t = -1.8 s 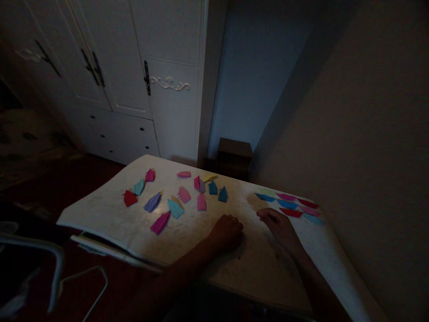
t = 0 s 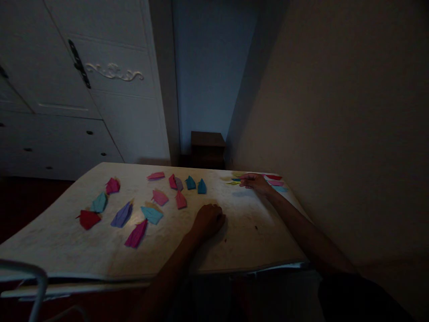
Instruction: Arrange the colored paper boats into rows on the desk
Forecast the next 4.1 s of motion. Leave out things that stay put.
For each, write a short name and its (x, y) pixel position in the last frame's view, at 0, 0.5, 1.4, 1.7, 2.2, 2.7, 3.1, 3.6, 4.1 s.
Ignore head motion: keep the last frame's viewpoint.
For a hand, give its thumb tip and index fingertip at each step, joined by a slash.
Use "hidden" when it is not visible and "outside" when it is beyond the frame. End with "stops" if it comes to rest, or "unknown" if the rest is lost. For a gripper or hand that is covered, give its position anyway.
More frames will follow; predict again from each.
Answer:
yellow paper boat: (234, 182) (244, 191) (240, 186) stops
left hand: (223, 216)/(220, 219) (222, 214)/(218, 219) (222, 213)/(218, 218) (222, 213)/(218, 219) (222, 215)/(220, 219) (223, 215)/(220, 219) (224, 218)/(220, 221) (192, 227)/(188, 233) (150, 199)/(150, 195)
right hand: (240, 181)/(240, 179) (253, 191)/(254, 187) (240, 199)/(240, 189) (237, 198)/(239, 188) (237, 198)/(240, 188) (238, 201)/(242, 191) (237, 218)/(236, 220) stops

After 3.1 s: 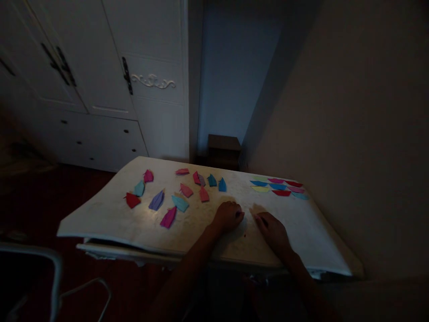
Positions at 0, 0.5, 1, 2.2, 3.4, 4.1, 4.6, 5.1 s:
magenta paper boat: (196, 178) (196, 178) (196, 178) (197, 179) (193, 182) (225, 178) (287, 197) (296, 201)
left hand: (243, 214)/(239, 217) (215, 217)/(211, 223) (180, 189)/(179, 186) (200, 183)/(202, 182) (193, 184)/(193, 182) (220, 176)/(221, 175) (279, 197)/(282, 198) (292, 198)/(292, 198)

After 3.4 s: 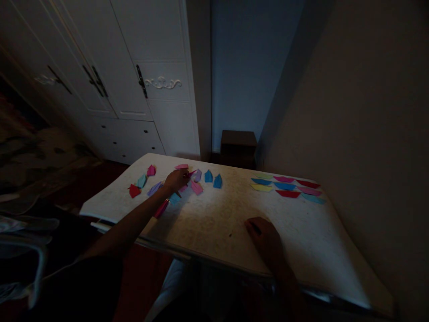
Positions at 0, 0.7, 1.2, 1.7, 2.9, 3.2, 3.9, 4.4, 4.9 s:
magenta paper boat: (190, 177) (219, 174) (292, 199) (306, 204) stops
left hand: (189, 179)/(190, 177) (211, 172)/(213, 171) (281, 198)/(285, 200) (299, 201)/(300, 200) (268, 187)/(268, 177) (267, 191)/(265, 178) (271, 192)/(267, 179) (279, 198)/(276, 181) (255, 210)/(259, 196)
right hand: (247, 220)/(245, 225) (246, 221)/(244, 224) (245, 220)/(243, 222) (245, 222)/(244, 221) (243, 228)/(243, 232) stops

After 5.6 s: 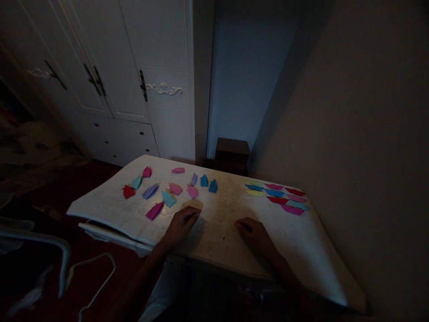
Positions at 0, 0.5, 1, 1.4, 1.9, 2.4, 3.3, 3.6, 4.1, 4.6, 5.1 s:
lavender paper boat: (194, 180) (194, 180) (190, 178) (187, 176) (215, 180) (254, 201) (257, 199) (259, 199) (259, 198) (261, 201) (261, 201)
right hand: (237, 223)/(234, 225) (203, 181)/(196, 177) unknown

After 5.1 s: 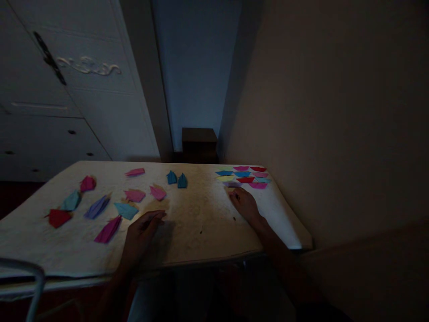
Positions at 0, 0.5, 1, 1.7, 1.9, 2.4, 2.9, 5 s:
magenta folded paper piece: (108, 230) (108, 230) (108, 230) (108, 230) (102, 232) (119, 227) (162, 211) (275, 195)
left hand: (162, 215)/(164, 214) (160, 217)/(165, 216) (135, 232)/(144, 227) (109, 234)/(108, 228) (104, 237)/(101, 227) (117, 236)/(111, 226) (165, 217)/(157, 212) (272, 201)/(274, 201)
right hand: (231, 192)/(231, 197) (221, 212)/(228, 228) (220, 225)/(225, 234) (211, 229)/(218, 228) (212, 228)/(218, 229) (213, 227)/(218, 229) (215, 223)/(218, 228) unknown

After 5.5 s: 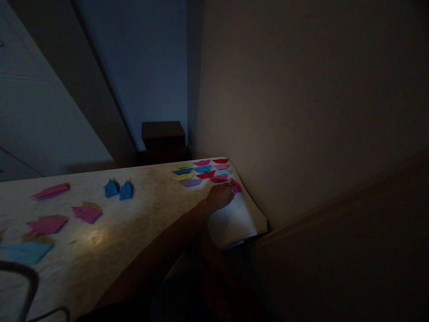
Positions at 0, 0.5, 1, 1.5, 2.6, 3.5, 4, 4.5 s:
blue folded paper piece: (126, 191) (126, 191) (126, 191) (126, 191) (130, 197) (223, 192) (225, 190) (224, 188)
left hand: (233, 194)/(236, 188) (217, 197)/(219, 197) (126, 237)/(131, 238) (97, 259)/(100, 266) (79, 274)/(89, 279) (84, 272)/(91, 269) (91, 268)/(95, 266) (91, 267)/(95, 264)

